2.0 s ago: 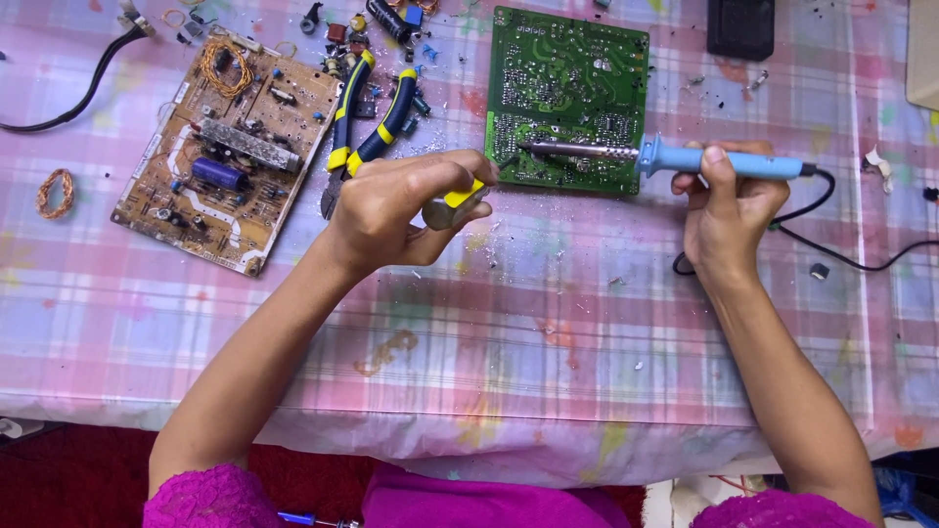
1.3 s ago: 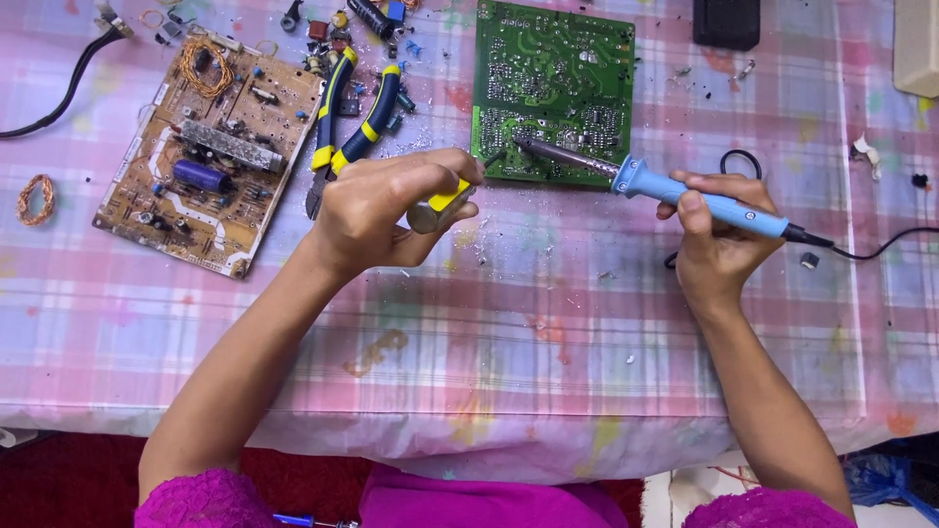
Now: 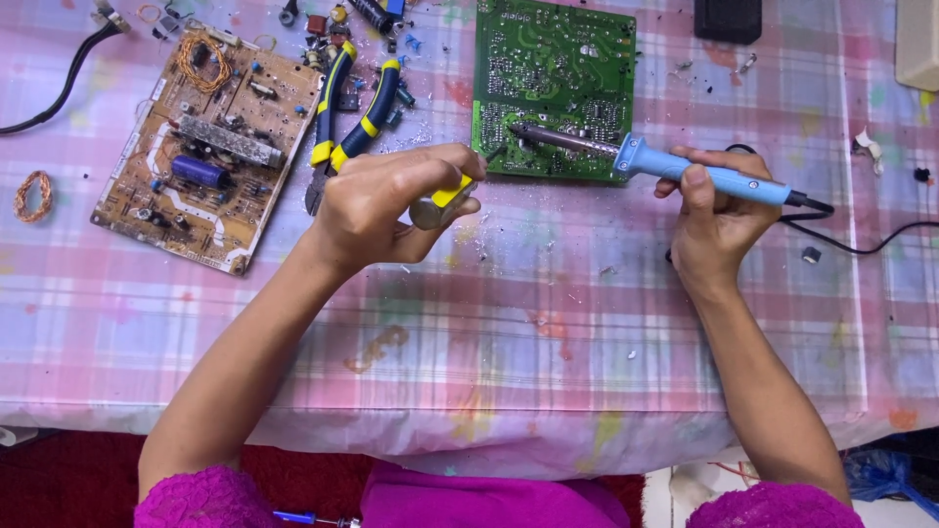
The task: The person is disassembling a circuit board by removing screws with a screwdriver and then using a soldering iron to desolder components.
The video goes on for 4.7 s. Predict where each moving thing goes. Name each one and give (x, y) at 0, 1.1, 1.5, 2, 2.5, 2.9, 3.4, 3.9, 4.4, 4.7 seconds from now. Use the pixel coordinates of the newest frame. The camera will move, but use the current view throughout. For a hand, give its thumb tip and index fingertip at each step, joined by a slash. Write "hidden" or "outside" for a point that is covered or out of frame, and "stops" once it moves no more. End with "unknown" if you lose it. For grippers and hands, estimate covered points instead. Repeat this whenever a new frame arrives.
light blue soldering iron: (653, 161) (653, 160) (654, 147) (620, 77) (600, 56) (589, 45) (590, 42) (589, 42) (573, 37) (550, 29)
yellow-handled screwdriver: (456, 189) (457, 190) (456, 190) (459, 193) (459, 200) (465, 203) (455, 208) (452, 218) (446, 216) (441, 209)
left hand: (474, 201)/(452, 181) (474, 201)/(452, 181) (474, 199)/(452, 180) (478, 204)/(456, 184) (463, 195)/(457, 189) (479, 210)/(463, 192) (471, 207)/(469, 210) (482, 230)/(459, 216) (476, 219)/(448, 215) (469, 219)/(440, 211)
right hand: (692, 165)/(697, 160) (694, 161)/(700, 157) (700, 141)/(705, 145) (631, 36)/(639, 42) (615, 9)/(635, 36) (600, 0)/(622, 35) (596, 7)/(605, 11) (595, 7)/(597, 3) (582, 6)/(582, 2) outside

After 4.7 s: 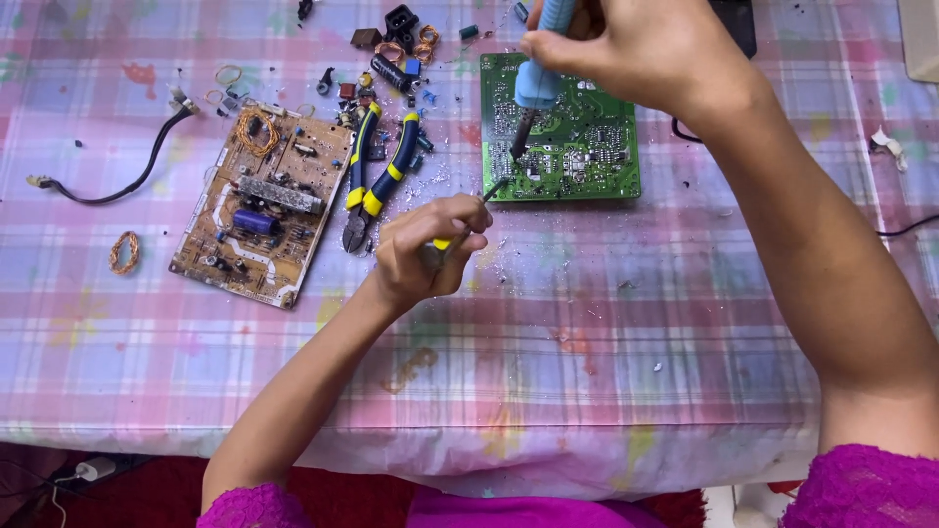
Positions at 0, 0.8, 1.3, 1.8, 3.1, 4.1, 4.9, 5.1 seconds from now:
light blue soldering iron: (540, 73) (578, 85) (564, 88) (563, 74) (661, 125) (631, 94) (613, 98) (612, 98)
yellow-handled screwdriver: (453, 232) (461, 225) (470, 231) (468, 239) (473, 237) (476, 235) (477, 241) (478, 244)
left hand: (479, 239)/(453, 233) (474, 238)/(452, 227) (483, 242)/(458, 233) (485, 246)/(460, 241) (486, 245)/(465, 241) (491, 246)/(473, 242) (493, 250)/(473, 252) (497, 252)/(476, 253)
right hand: (529, 47)/(542, 38) (573, 54)/(593, 53) (556, 59)/(563, 55) (556, 29)/(608, 75) (686, 97)/(690, 112) (640, 78)/(643, 83) (621, 64)/(627, 66) (615, 67)/(622, 61)

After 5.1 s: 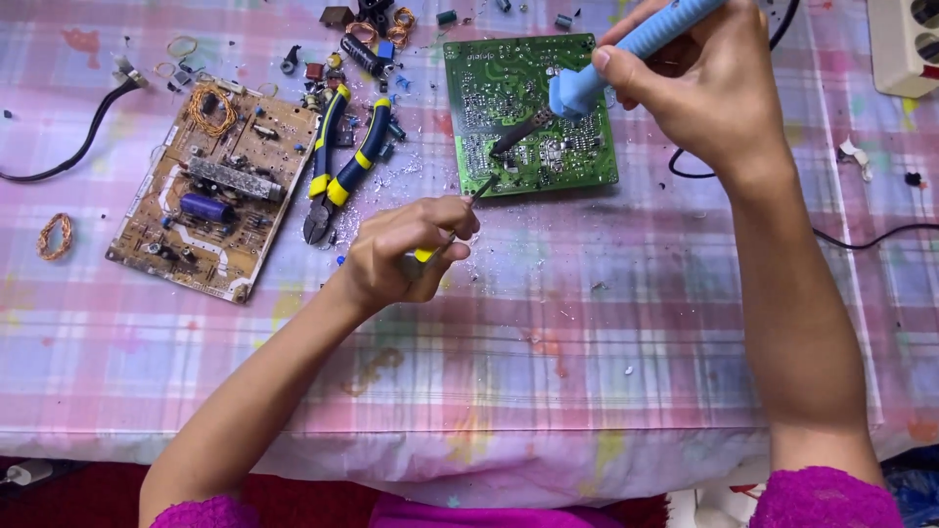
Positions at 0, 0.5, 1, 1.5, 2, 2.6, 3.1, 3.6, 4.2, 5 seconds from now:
light blue soldering iron: (590, 82) (581, 73) (638, 128) (636, 125) (651, 113) outside (772, 14) (763, 52) stops
yellow-handled screwdriver: (443, 236) (444, 234) (445, 236) (441, 236) (443, 237) (458, 245) (473, 257) (506, 279) (635, 239) (651, 244)
green circuit board: (530, 114) (530, 114) (530, 114) (530, 114) (530, 114) (530, 114) (530, 114) (530, 114) (530, 114) (509, 134)
left hand: (463, 246)/(440, 246) (463, 242)/(440, 245) (465, 246)/(438, 245) (460, 242)/(437, 242) (461, 241)/(442, 247) (476, 264)/(453, 262) (490, 285)/(469, 283) (522, 360)/(528, 351) (445, 133)/(435, 109) (430, 154)/(378, 104)
right hand: (595, 52)/(602, 47) (593, 34)/(605, 32) (672, 102)/(666, 115) (678, 98)/(676, 115) (693, 92)/(683, 101) outside (772, 32)/(796, 16) (581, 250)/(549, 240) (632, 233)/(608, 219) (648, 253)/(630, 216)

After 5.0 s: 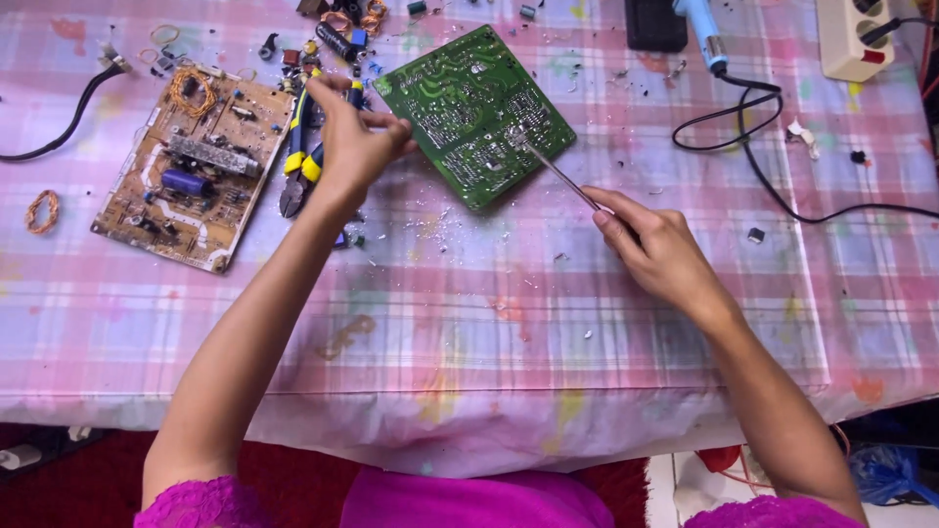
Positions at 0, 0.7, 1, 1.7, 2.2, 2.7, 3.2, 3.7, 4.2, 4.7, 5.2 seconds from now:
yellow-handled screwdriver: (603, 213) (619, 195) (638, 202) (623, 187) (634, 187) (641, 167) (638, 138) (638, 143) (641, 129) (633, 174) (634, 157)
left hand: (400, 133)/(349, 85) (434, 187)/(406, 161) (430, 167)/(428, 177) (432, 173)/(430, 184) (433, 171)/(427, 186) (430, 171)/(427, 183) (431, 171)/(431, 177) (430, 166)/(430, 176) stops
right hand: (600, 221)/(584, 188) (611, 204)/(582, 172) (631, 216)/(599, 183) (611, 195)/(585, 173) (625, 195)/(599, 175) (634, 170)/(599, 164) (640, 135)/(583, 158) (633, 147)/(604, 157) (640, 134)/(577, 140) (611, 180)/(589, 170) (600, 167)/(577, 152)

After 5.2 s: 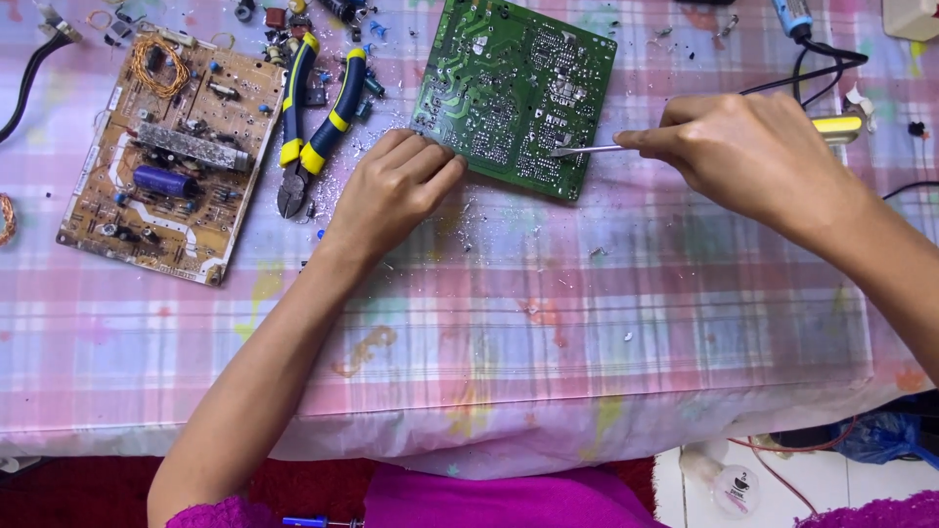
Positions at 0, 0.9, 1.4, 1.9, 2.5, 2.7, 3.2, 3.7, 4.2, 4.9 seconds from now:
yellow-handled screwdriver: (697, 141) (687, 93) (690, 107) (695, 98) (701, 110) (700, 108) (681, 135) (665, 161) (644, 147) (673, 117)
green circuit board: (512, 95) (511, 89) (510, 91) (512, 87) (514, 90) (503, 89) (464, 112) (459, 108) (447, 108) (449, 103)
left hand: (451, 152)/(452, 167) (449, 151)/(453, 163) (451, 151)/(452, 165) (452, 155)/(456, 167) (452, 150)/(458, 165) (458, 159)/(467, 175) (505, 211)/(503, 222) (514, 213)/(511, 223) (510, 208)/(508, 219) (475, 208)/(481, 234)
right hand: (655, 152)/(625, 134) (686, 108)/(604, 110) (672, 111)/(603, 112) (700, 95)/(608, 110) (663, 120)/(650, 135) (686, 106)/(621, 110) (645, 126)/(602, 105) (644, 155)/(593, 123) (621, 136)/(576, 115) (656, 126)/(595, 96)

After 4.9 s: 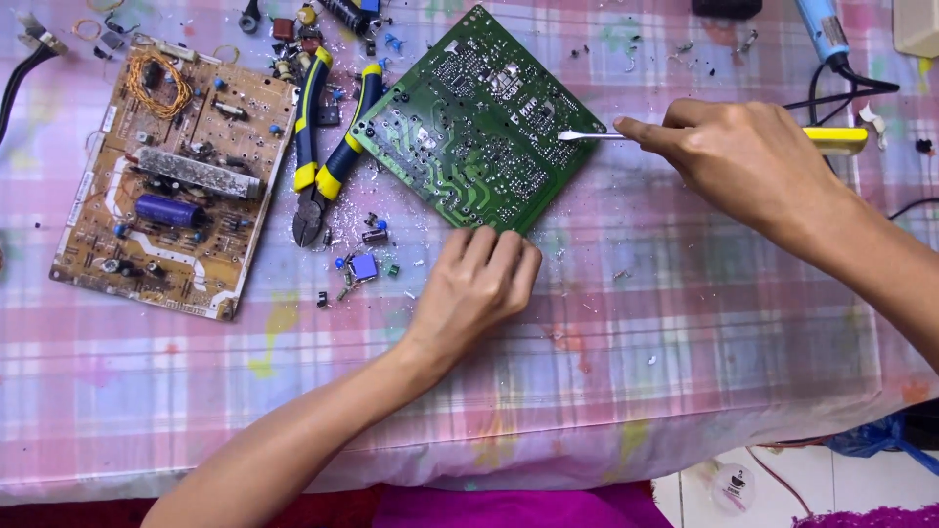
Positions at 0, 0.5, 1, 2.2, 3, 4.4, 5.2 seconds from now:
yellow-handled screwdriver: (704, 139) (713, 104) (720, 132) (715, 111) (736, 140) (716, 185) (704, 183)
green circuit board: (478, 128) (480, 127) (499, 117) (503, 109) (507, 137) (498, 144) (498, 141)
left hand: (504, 237)/(510, 263) (477, 246)/(496, 263) (426, 213)/(454, 211) (428, 193)/(452, 213) (492, 234)/(508, 239) (547, 268)/(541, 273) (546, 269)/(538, 282)
right hand: (686, 147)/(623, 116) (697, 127)/(628, 117) (707, 143)/(618, 128) (688, 116)/(635, 139) (695, 148)/(639, 126) (672, 187)/(629, 149) (673, 185)/(622, 147)

